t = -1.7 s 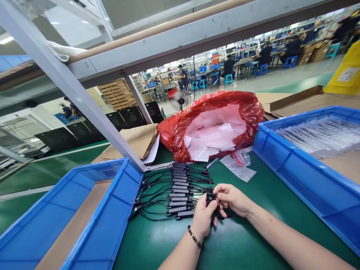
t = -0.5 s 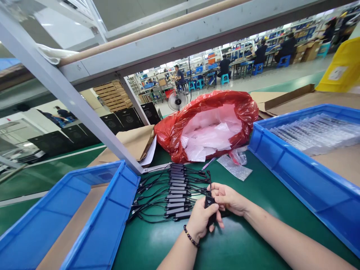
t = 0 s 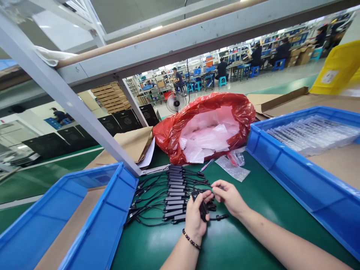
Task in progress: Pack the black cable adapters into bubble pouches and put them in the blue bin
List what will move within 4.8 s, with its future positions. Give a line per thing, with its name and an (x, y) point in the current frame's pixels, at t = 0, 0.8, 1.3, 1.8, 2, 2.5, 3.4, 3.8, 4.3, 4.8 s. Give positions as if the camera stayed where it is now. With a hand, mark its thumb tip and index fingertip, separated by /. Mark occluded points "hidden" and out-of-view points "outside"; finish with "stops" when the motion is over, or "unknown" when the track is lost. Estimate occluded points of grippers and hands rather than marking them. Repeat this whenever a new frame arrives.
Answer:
black cable adapter: (200, 204) (220, 209) (210, 199) (219, 207) (222, 211) (209, 197) (199, 194) (198, 195) (200, 197) (204, 201)
clear bubble pouch: (232, 169) (232, 169) (229, 167) (226, 171) (224, 174) (212, 180) (193, 184) (194, 192) (197, 194) (201, 197)
left hand: (203, 192)/(203, 193) (232, 224)/(229, 222) (220, 207)/(219, 208) (229, 220)/(226, 221) (232, 226)/(228, 226) (219, 204)/(214, 197) (190, 187)/(194, 183) (198, 191)/(201, 189) (205, 195)/(205, 191) (206, 197)/(205, 193)
right hand: (212, 188)/(213, 188) (214, 189)/(215, 203) (232, 175)/(233, 175) (228, 167)/(225, 168) (227, 169)/(224, 171) (215, 183)/(210, 182) (210, 207)/(201, 191) (208, 205)/(202, 185) (209, 202)/(202, 190) (213, 202)/(207, 199)

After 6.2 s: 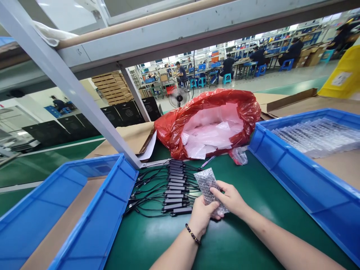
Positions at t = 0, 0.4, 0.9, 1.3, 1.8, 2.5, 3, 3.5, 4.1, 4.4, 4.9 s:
black cable adapter: (212, 194) (214, 192) (213, 190) (241, 182) (270, 169) (260, 175) (274, 175) (277, 178) stops
clear bubble pouch: (210, 191) (213, 190) (212, 187) (240, 180) (269, 167) (259, 173) (272, 173) (277, 178) stops
black cable adapter: (182, 211) (182, 211) (182, 211) (182, 211) (182, 211) (182, 211) (182, 211) (182, 211) (184, 216) (202, 191) (201, 191)
left hand: (222, 200)/(219, 199) (221, 199)/(218, 205) (222, 201)/(218, 204) (233, 222)/(230, 220) (242, 254)/(237, 246) (242, 262)/(237, 252) (243, 259)/(237, 250) (245, 263)/(237, 255) outside/(234, 265) (211, 196)/(217, 189) (202, 195)/(195, 178)
right hand: (210, 189)/(210, 191) (212, 189)/(210, 186) (210, 194)/(208, 182) (240, 182)/(238, 175) (281, 173)/(277, 168) (267, 189)/(256, 174) (288, 181)/(281, 171) (253, 182)/(251, 180) (207, 209)/(210, 215) (227, 189)/(226, 194) (214, 193)/(214, 199)

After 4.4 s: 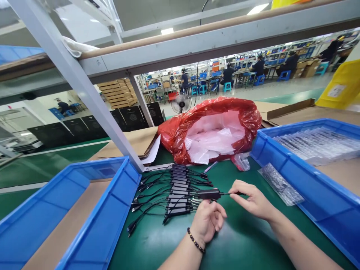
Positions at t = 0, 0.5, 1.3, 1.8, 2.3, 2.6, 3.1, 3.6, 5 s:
black cable adapter: (209, 194) (206, 195) (204, 198) (204, 199) (201, 200) (214, 203) (215, 205) (217, 207) (205, 202)
left hand: (216, 200)/(222, 194) (208, 199)/(200, 181) (201, 190)/(204, 192) (200, 189)/(202, 191) (201, 190)/(201, 194) (221, 200)/(217, 200) (221, 200)/(221, 201) (228, 206)/(224, 207) (211, 193)/(211, 195)
right hand: (232, 193)/(231, 199) (219, 198)/(219, 203) (209, 213)/(210, 225) (210, 213)/(211, 225) (210, 213)/(215, 224) (223, 197)/(220, 198) (221, 194)/(214, 197) (221, 196)/(219, 196) (222, 192)/(226, 194)

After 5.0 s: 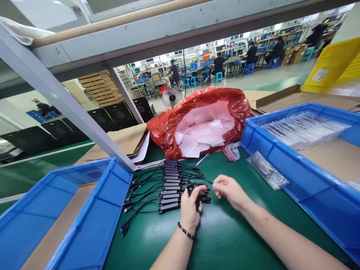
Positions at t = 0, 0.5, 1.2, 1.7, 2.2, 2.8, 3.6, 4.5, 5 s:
black cable adapter: (194, 197) (216, 207) (196, 189) (194, 188) (207, 194) (207, 189) (192, 189) (207, 194) (249, 166)
clear bubble pouch: hidden hidden (187, 150) (213, 175) (222, 162) (207, 177) (188, 186) (204, 192) (248, 164)
left hand: (200, 187)/(201, 189) (228, 211)/(224, 204) (207, 192)/(206, 194) (206, 192)/(205, 191) (218, 202)/(216, 203) (215, 200)/(209, 188) (185, 180)/(188, 178) (215, 200)/(212, 189) (229, 217)/(224, 211)
right hand: (211, 185)/(215, 186) (208, 194)/(208, 201) (190, 155)/(188, 152) (220, 164)/(225, 152) (222, 167)/(220, 168) (214, 188)/(218, 195) (206, 201)/(200, 178) (207, 195)/(203, 193) (253, 171)/(246, 162)

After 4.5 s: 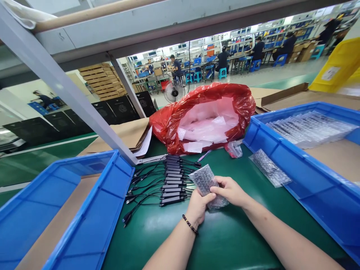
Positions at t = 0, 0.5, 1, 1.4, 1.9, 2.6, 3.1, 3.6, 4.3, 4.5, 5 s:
black cable adapter: (209, 188) (252, 163) (259, 163) (262, 166) (266, 170) stops
clear bubble pouch: (208, 186) (251, 161) (258, 162) (266, 170) stops
black cable adapter: (170, 200) (170, 200) (170, 200) (170, 200) (170, 200) (204, 186) (192, 182) (192, 184) (204, 192) stops
left hand: (217, 194)/(214, 184) (230, 211)/(225, 205) (231, 214)/(226, 209) (233, 221)/(229, 217) (238, 258)/(230, 251) (194, 189)/(204, 176) (200, 184)/(176, 171) (192, 180)/(190, 177) (213, 189)/(209, 191) (211, 188)/(208, 189) (211, 188)/(211, 190)
right hand: (209, 189)/(205, 188) (256, 168)/(248, 160) (260, 168)/(260, 164) (242, 167)/(240, 163) (188, 198)/(189, 200) (214, 178)/(214, 182) (201, 196)/(196, 188) (197, 198)/(203, 207) (213, 182)/(210, 184) (212, 182)/(209, 186) (208, 184)/(206, 186)

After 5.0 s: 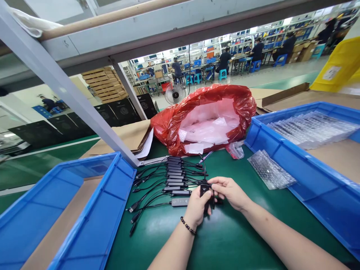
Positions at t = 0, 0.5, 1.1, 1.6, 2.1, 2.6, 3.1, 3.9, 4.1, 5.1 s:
black cable adapter: (206, 194) (209, 197) (217, 204) (197, 193) (220, 199) (205, 185) (206, 186) (197, 182) (201, 185) (211, 186)
clear bubble pouch: (194, 149) (194, 149) (194, 149) (194, 149) (194, 149) (194, 149) (193, 147) (214, 153) (217, 174) (213, 176)
left hand: (213, 190)/(213, 192) (217, 193)/(215, 194) (228, 204)/(222, 205) (199, 181)/(199, 185) (232, 211)/(230, 212) (216, 192)/(216, 197) (215, 193)/(215, 196) (208, 187)/(208, 184) (211, 189)/(211, 189) (220, 196)/(217, 191)
right hand: (210, 185)/(208, 188) (212, 187)/(212, 188) (234, 162)/(232, 163) (205, 203)/(207, 194) (222, 178)/(218, 195) (205, 155)/(208, 153) (194, 151)/(200, 145) (216, 153)/(215, 155) (218, 164)/(214, 164) (219, 171)/(215, 175)

